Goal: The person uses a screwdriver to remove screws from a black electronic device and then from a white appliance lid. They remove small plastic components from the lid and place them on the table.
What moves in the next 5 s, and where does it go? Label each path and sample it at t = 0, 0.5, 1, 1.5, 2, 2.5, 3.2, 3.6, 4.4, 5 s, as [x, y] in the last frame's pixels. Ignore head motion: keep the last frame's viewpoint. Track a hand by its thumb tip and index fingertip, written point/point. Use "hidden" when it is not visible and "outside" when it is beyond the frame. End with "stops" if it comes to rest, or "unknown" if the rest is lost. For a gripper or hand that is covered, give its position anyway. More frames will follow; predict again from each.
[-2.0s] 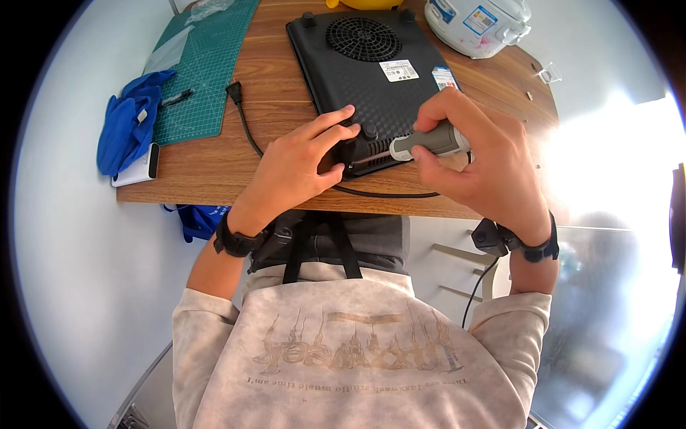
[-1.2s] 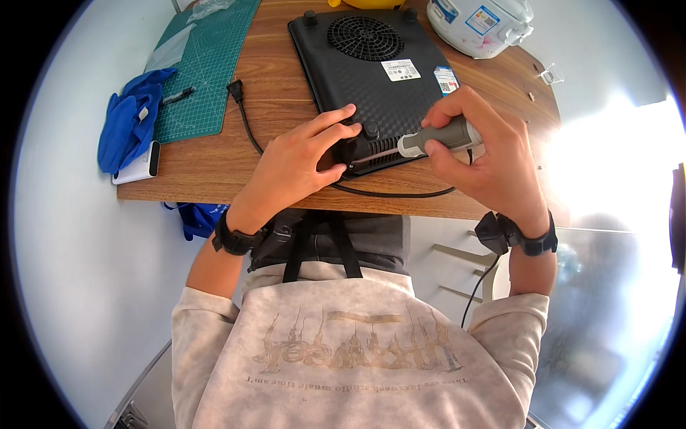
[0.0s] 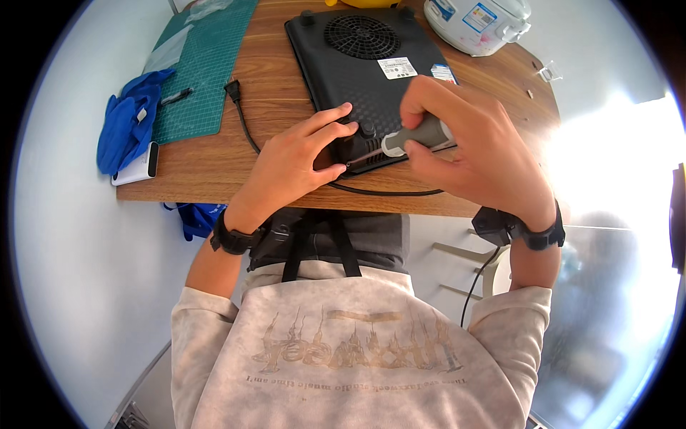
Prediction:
gray-handled screwdriver: [409, 139] [368, 128] [374, 120] [363, 110] [375, 98] [381, 112] [383, 98] [383, 111] [380, 110] [393, 93]
left hand: [339, 166]/[352, 132] [335, 168]/[344, 134] [337, 167]/[349, 132] [333, 171]/[338, 134] [373, 133]/[370, 92] [380, 141]/[381, 92] [385, 136]/[385, 101] [368, 144]/[377, 109] [361, 127]/[376, 98] [385, 133]/[389, 97]
right hand: [416, 142]/[421, 120] [379, 140]/[357, 106] [378, 136]/[375, 98] [317, 124]/[396, 98] [326, 115]/[397, 92] [387, 125]/[378, 83] [355, 105]/[392, 85] [388, 102]/[407, 82] [389, 101]/[402, 74] [366, 94]/[403, 81]

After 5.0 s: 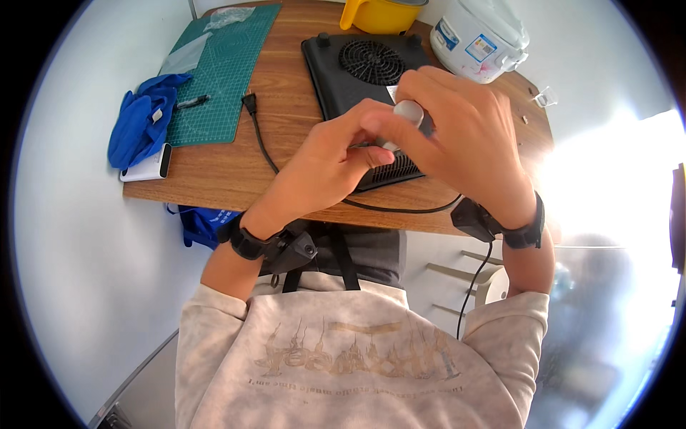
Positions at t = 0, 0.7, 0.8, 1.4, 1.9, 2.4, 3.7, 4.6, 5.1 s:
gray-handled screwdriver: [401, 120] [395, 142] [406, 128] [395, 148] [388, 141] [391, 145] [484, 141] [501, 188] [495, 185]
left hand: [392, 155]/[396, 124] [393, 165]/[402, 136] [390, 158]/[397, 136] [388, 159]/[398, 132] [361, 161]/[384, 130] [381, 167]/[389, 142] [341, 174]/[342, 162] [335, 187]/[338, 180] [337, 197]/[339, 179]
right hand: [379, 121]/[411, 110] [374, 125]/[420, 128] [381, 130]/[406, 121] [379, 124]/[442, 129] [399, 140]/[412, 117] [383, 128]/[429, 122] [501, 127]/[508, 120] [501, 197]/[509, 207] [495, 193]/[502, 200]

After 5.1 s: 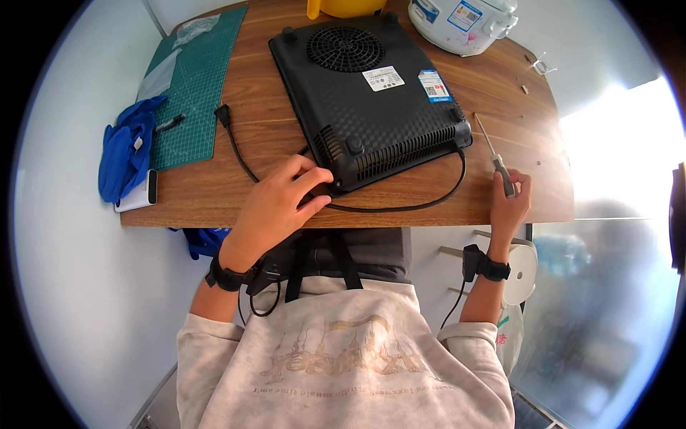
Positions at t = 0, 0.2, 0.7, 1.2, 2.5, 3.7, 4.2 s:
gray-handled screwdriver: [499, 165] [501, 167] [517, 177] [420, 188] [496, 159] stops
black power cord with plug: [341, 208] [341, 208] [341, 208] [341, 208] [323, 206] [342, 234] [371, 223]
left hand: [324, 200]/[324, 180] [324, 206]/[326, 184] [331, 210]/[347, 154] [330, 210]/[347, 155] [300, 237]/[307, 200] [312, 237]/[322, 227] [332, 215]/[344, 205]
right hand: [500, 173]/[509, 180] [502, 175]/[510, 179] [540, 184]/[556, 181] [433, 202]/[455, 183] [501, 174]/[509, 165] [460, 203]/[464, 185] [375, 242]/[387, 215]

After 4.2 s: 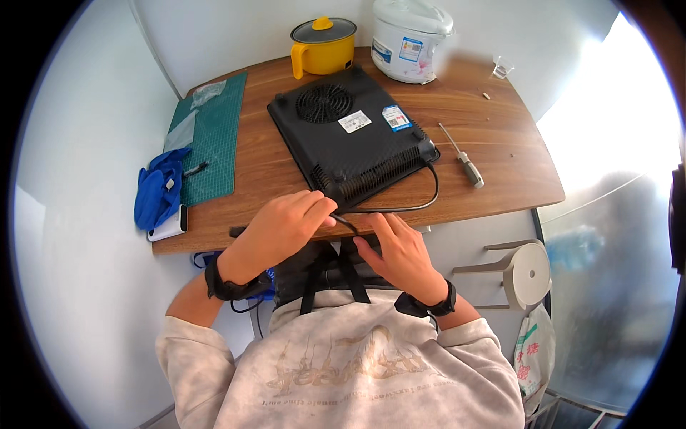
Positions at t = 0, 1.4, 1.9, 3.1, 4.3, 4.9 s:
black induction cooker: [349, 138] [351, 143] [349, 142] [318, 150] [322, 156] [350, 163]
black power cord with plug: [347, 218] [357, 111] [349, 120] [304, 145] [297, 107] [323, 121]
left hand: [323, 220]/[328, 210] [333, 97]/[321, 86] [312, 106]/[283, 101] [287, 196]/[270, 209] [281, 123]/[271, 137] [315, 177]/[292, 160]
right hand: [361, 241]/[365, 217] [397, 212]/[403, 183] [401, 214]/[399, 191] [397, 140]/[390, 112] [386, 220]/[390, 187] [416, 222]/[427, 204]

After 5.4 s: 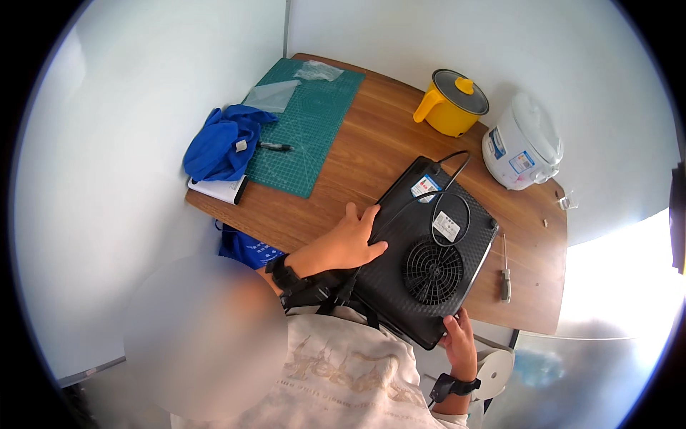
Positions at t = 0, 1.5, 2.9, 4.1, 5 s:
black induction cooker: [427, 249] [306, 87] stops
black power cord with plug: [434, 202] [289, 54] [287, 45] stops
left hand: [384, 246]/[373, 205] [264, 87]/[262, 78] [335, 216]/[342, 200] [349, 229]/[352, 202] [349, 216]/[347, 210]
right hand: [451, 313]/[447, 303] [338, 95]/[331, 117] [439, 238]/[445, 215] [494, 278]/[510, 267] [492, 281]/[508, 268]

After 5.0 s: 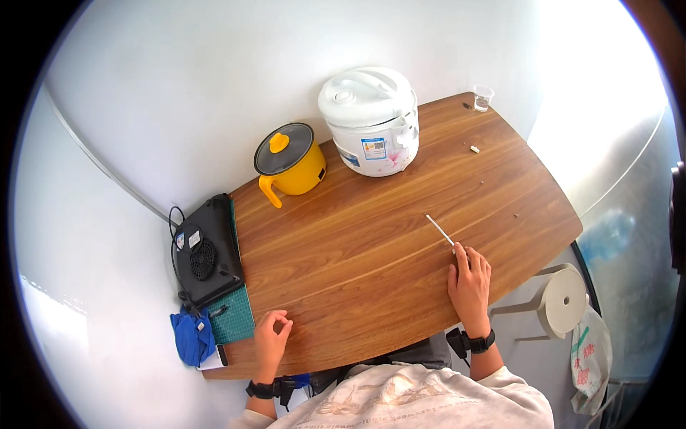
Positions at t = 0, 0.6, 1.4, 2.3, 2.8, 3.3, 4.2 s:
gray-handled screwdriver: [450, 242] [450, 242] [450, 242] [450, 242] [456, 251] [384, 236] [294, 229]
white rice cooker lid: [366, 95] [366, 95] [366, 88] [303, 207] [319, 277] [330, 275] [316, 281]
left hand: [291, 322]/[287, 319] [337, 136]/[333, 129] [354, 80]/[366, 70] [278, 217]/[280, 188] [291, 280]/[301, 269] [303, 270]/[313, 264] [270, 260]/[288, 252]
right hand: [456, 267]/[459, 244] [456, 271]/[459, 248] [455, 271]/[457, 248] [458, 268]/[459, 246] [468, 264]/[470, 246] [402, 242]/[405, 225] [293, 215]/[312, 205]

